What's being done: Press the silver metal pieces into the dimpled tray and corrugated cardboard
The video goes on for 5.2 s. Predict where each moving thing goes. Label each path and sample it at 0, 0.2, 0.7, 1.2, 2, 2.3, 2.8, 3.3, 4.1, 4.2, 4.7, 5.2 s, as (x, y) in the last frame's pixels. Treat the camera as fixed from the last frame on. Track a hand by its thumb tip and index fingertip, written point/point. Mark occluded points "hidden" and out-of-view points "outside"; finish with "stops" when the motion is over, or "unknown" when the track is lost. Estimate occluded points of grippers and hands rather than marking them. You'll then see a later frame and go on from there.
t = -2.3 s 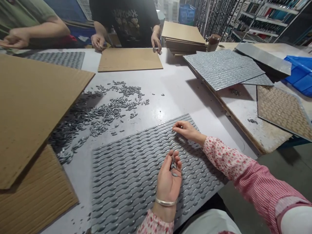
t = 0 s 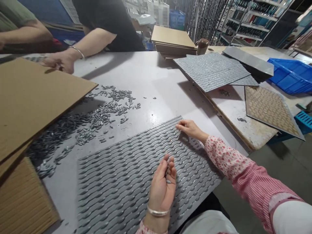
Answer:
handful of silver metal pieces: (168, 172) (169, 171) (170, 171) (171, 168) (170, 168) (166, 170) (156, 171) (157, 170) (162, 168) (162, 169) (164, 169) (165, 171)
left hand: (167, 163)/(168, 157) (168, 165)/(169, 157) (168, 164)/(168, 158) (168, 160)/(170, 156) (167, 160)/(167, 156) (163, 160)/(163, 157) (154, 164)/(154, 158) (154, 162)/(155, 159) (160, 163)/(160, 157) (160, 163)/(160, 158) (162, 161)/(162, 156) (163, 162)/(164, 156)
right hand: (176, 126)/(177, 130) (177, 123)/(179, 125) (176, 124)/(180, 125) (171, 155)/(172, 154) (176, 132)/(177, 133) (164, 158)/(165, 157) (156, 133)/(157, 134) (156, 138)/(158, 138) (163, 126)/(165, 129) (163, 127)/(165, 130) (162, 131)/(165, 131) (169, 132)/(170, 133)

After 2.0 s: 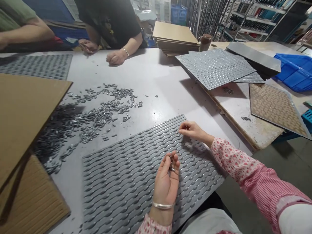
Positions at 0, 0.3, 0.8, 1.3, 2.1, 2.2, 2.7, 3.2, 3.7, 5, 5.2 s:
handful of silver metal pieces: (173, 166) (169, 169) (158, 169) (160, 168) (165, 167) (164, 168) (166, 167) (167, 170) (169, 170) stops
left hand: (170, 159)/(169, 155) (166, 159)/(165, 156) (156, 163)/(157, 156) (156, 161)/(158, 157) (163, 162)/(162, 156) (163, 162)/(162, 156) (164, 160)/(164, 155) (165, 161)/(166, 155) (167, 161)/(167, 156) (167, 162)/(168, 155) (168, 161)/(168, 153)
right hand: (179, 131)/(180, 132) (167, 157)/(168, 155) (158, 132)/(159, 133) (158, 137)/(160, 137) (165, 125)/(167, 127) (165, 126)/(167, 128) (164, 130)/(167, 130) (171, 130)/(172, 132) (174, 124)/(176, 124) (179, 122)/(178, 122) (173, 142)/(172, 142)

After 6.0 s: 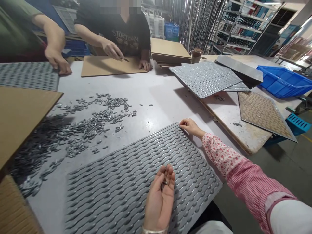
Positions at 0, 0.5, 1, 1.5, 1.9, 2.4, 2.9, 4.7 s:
handful of silver metal pieces: (164, 183) (164, 180) (151, 186) (137, 194) (137, 194) (133, 197) (129, 200) hidden
left hand: (164, 176)/(164, 169) (155, 170)/(160, 161) (144, 175)/(149, 168) (136, 186)/(137, 181) (138, 186)/(137, 180) (129, 177)/(140, 165) (124, 199)/(127, 188) unknown
right hand: (181, 126)/(180, 126) (177, 131)/(177, 132) (155, 186)/(153, 187) (156, 133)/(152, 134) (153, 137)/(153, 138) (141, 190)/(142, 188) (160, 135)/(158, 135) (66, 198)/(93, 194)

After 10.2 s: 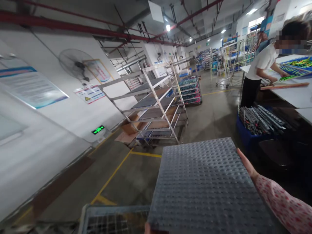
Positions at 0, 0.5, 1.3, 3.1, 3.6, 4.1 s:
gray dimpled tray: (202, 184) (202, 124) (181, 91) (164, 89) (164, 91) (163, 88)
right hand: (235, 152)/(225, 154) (232, 117)/(227, 117) (196, 86)/(193, 86) (173, 85)/(170, 86) stops

